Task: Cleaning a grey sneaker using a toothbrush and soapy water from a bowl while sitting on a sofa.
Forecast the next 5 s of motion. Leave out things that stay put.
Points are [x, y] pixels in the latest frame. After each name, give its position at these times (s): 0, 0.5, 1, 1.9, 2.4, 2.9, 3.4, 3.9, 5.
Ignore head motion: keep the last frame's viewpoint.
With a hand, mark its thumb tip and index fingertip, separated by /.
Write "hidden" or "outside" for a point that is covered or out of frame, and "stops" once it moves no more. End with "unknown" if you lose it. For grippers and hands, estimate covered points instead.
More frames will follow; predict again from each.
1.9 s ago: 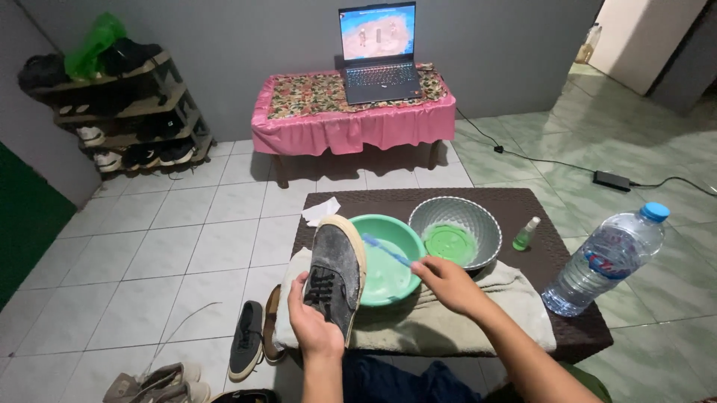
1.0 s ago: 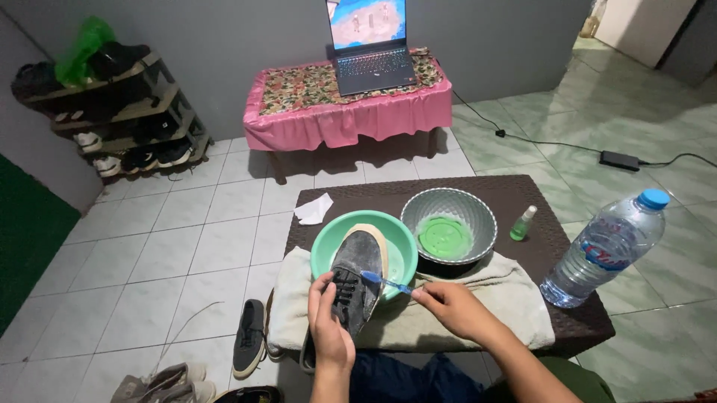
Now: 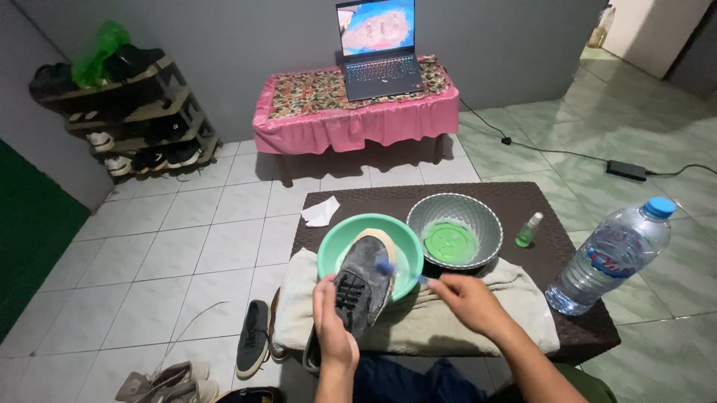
grey sneaker with black laces: [358, 289] [354, 286] [350, 290] [332, 287] [332, 286] [346, 283] [340, 275] [353, 273] [327, 276]
blue toothbrush: [406, 274] [386, 296] [381, 300] [375, 318] [378, 330] [375, 327] [379, 319] [383, 309] [375, 278]
left hand: [328, 284]/[335, 275] [304, 294]/[324, 287] [309, 298]/[325, 292] [300, 298]/[308, 297] [298, 296]/[307, 295] [310, 295]/[320, 290] [294, 295]/[310, 272] [303, 294]/[321, 273] [286, 294]/[299, 277]
right hand: [429, 282]/[452, 301] [407, 302]/[427, 318] [400, 305]/[422, 323] [392, 327]/[420, 344] [395, 337]/[429, 348] [394, 333]/[426, 344] [401, 322]/[426, 337] [403, 309]/[416, 325] [402, 279]/[381, 275]

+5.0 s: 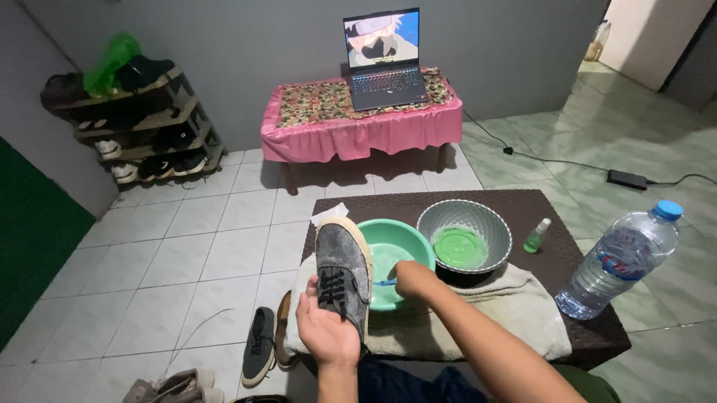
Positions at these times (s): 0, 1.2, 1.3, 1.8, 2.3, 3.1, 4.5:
grey sneaker with black laces: [343, 278] [380, 282] [381, 282] [380, 285] [376, 285] [380, 282] [370, 282]
blue toothbrush: [385, 282] [413, 287] [413, 288] [419, 275] [406, 294] [412, 282] hidden
left hand: [303, 294]/[315, 278] [346, 297]/[355, 281] [348, 296]/[356, 279] [348, 299]/[355, 279] [344, 294]/[351, 281] [350, 288]/[358, 279] [348, 279]/[346, 268]
right hand: [412, 283]/[392, 280] [440, 302]/[441, 312] [439, 303]/[441, 313] [438, 289]/[443, 307] [430, 305]/[435, 322] [434, 299]/[440, 318] unknown

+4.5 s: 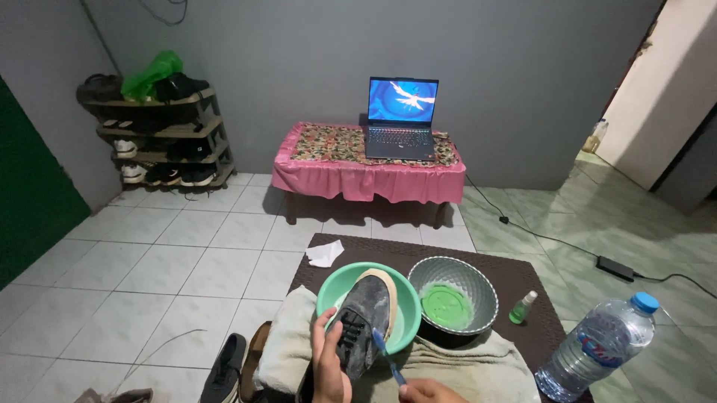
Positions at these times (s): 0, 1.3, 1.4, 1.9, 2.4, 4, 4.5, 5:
grey sneaker with black laces: [358, 325] [356, 333] [356, 330] [358, 334] [363, 337] [363, 339] [361, 335] [357, 333]
blue toothbrush: hidden [375, 382] [378, 357] [378, 348] [376, 345] hidden [359, 383] [366, 367]

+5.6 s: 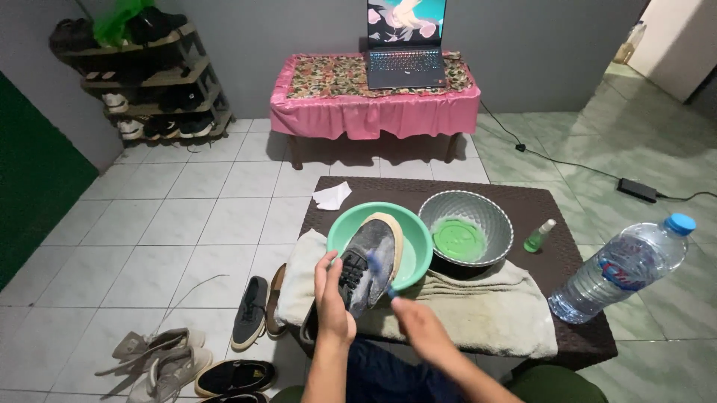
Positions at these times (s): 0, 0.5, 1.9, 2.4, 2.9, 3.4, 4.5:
grey sneaker with black laces: [362, 269] [362, 272] [359, 275] [350, 288] [345, 282] [347, 281] [367, 277]
blue toothbrush: [384, 282] [402, 262] [411, 260] [408, 276] [427, 274] [419, 265] [392, 294]
left hand: [338, 262]/[338, 251] [340, 262]/[339, 251] [366, 271]/[353, 248] [379, 286]/[384, 258] [355, 280]/[331, 241] [349, 271]/[304, 237] [346, 267]/[312, 248]
right hand: [397, 304]/[403, 324] [409, 288]/[420, 312] [417, 284]/[427, 317] [424, 288]/[448, 321] [439, 284]/[470, 315] [435, 283]/[451, 314] [405, 307]/[425, 343]

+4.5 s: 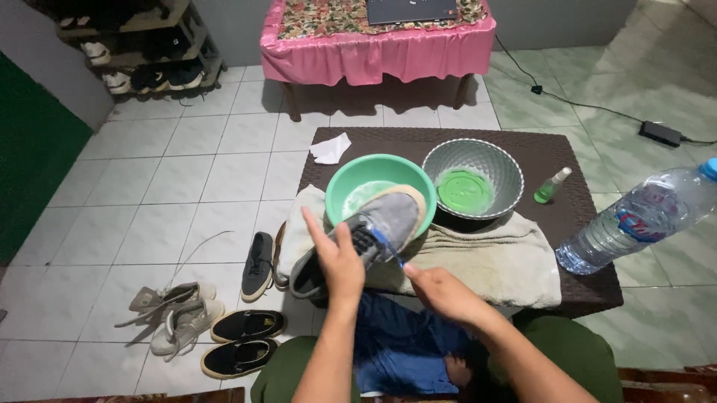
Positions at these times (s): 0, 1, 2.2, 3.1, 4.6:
blue toothbrush: [392, 251] [389, 257] [404, 241] [421, 232] [431, 246]
left hand: [343, 225]/[307, 206] [320, 219]/[319, 209] [322, 249]/[311, 204] [371, 291]/[317, 218] [428, 282]/[412, 275]
right hand: [405, 264]/[426, 299] [403, 271]/[422, 305] [427, 241]/[436, 266] [445, 230]/[462, 243] [473, 221]/[479, 245]

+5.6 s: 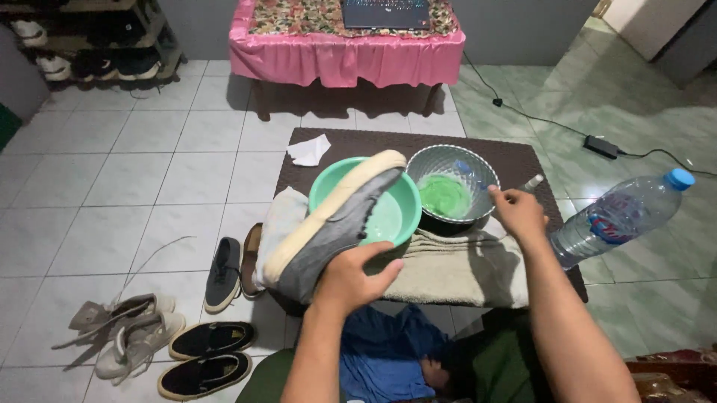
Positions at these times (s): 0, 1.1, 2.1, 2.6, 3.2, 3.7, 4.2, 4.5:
grey sneaker with black laces: [334, 227] [362, 238] [370, 250] [385, 249] [395, 252] [396, 254] [398, 253] [404, 255]
blue toothbrush: [477, 180] [408, 235] [396, 251] [381, 269] [408, 258] [379, 287] [396, 275] [377, 287]
left hand: [399, 263]/[393, 247] [423, 273]/[418, 258] [427, 289]/[425, 280] [420, 301]/[417, 289] [426, 302]/[425, 281] [418, 301]/[418, 288] [424, 301]/[426, 279] [424, 301]/[424, 290]
right hand: [493, 188]/[498, 200] [422, 234]/[447, 234] [422, 239]/[444, 245] [404, 254]/[427, 253] [426, 245]/[447, 243] [397, 268]/[422, 260] [409, 258]/[433, 251] [397, 267]/[420, 260]

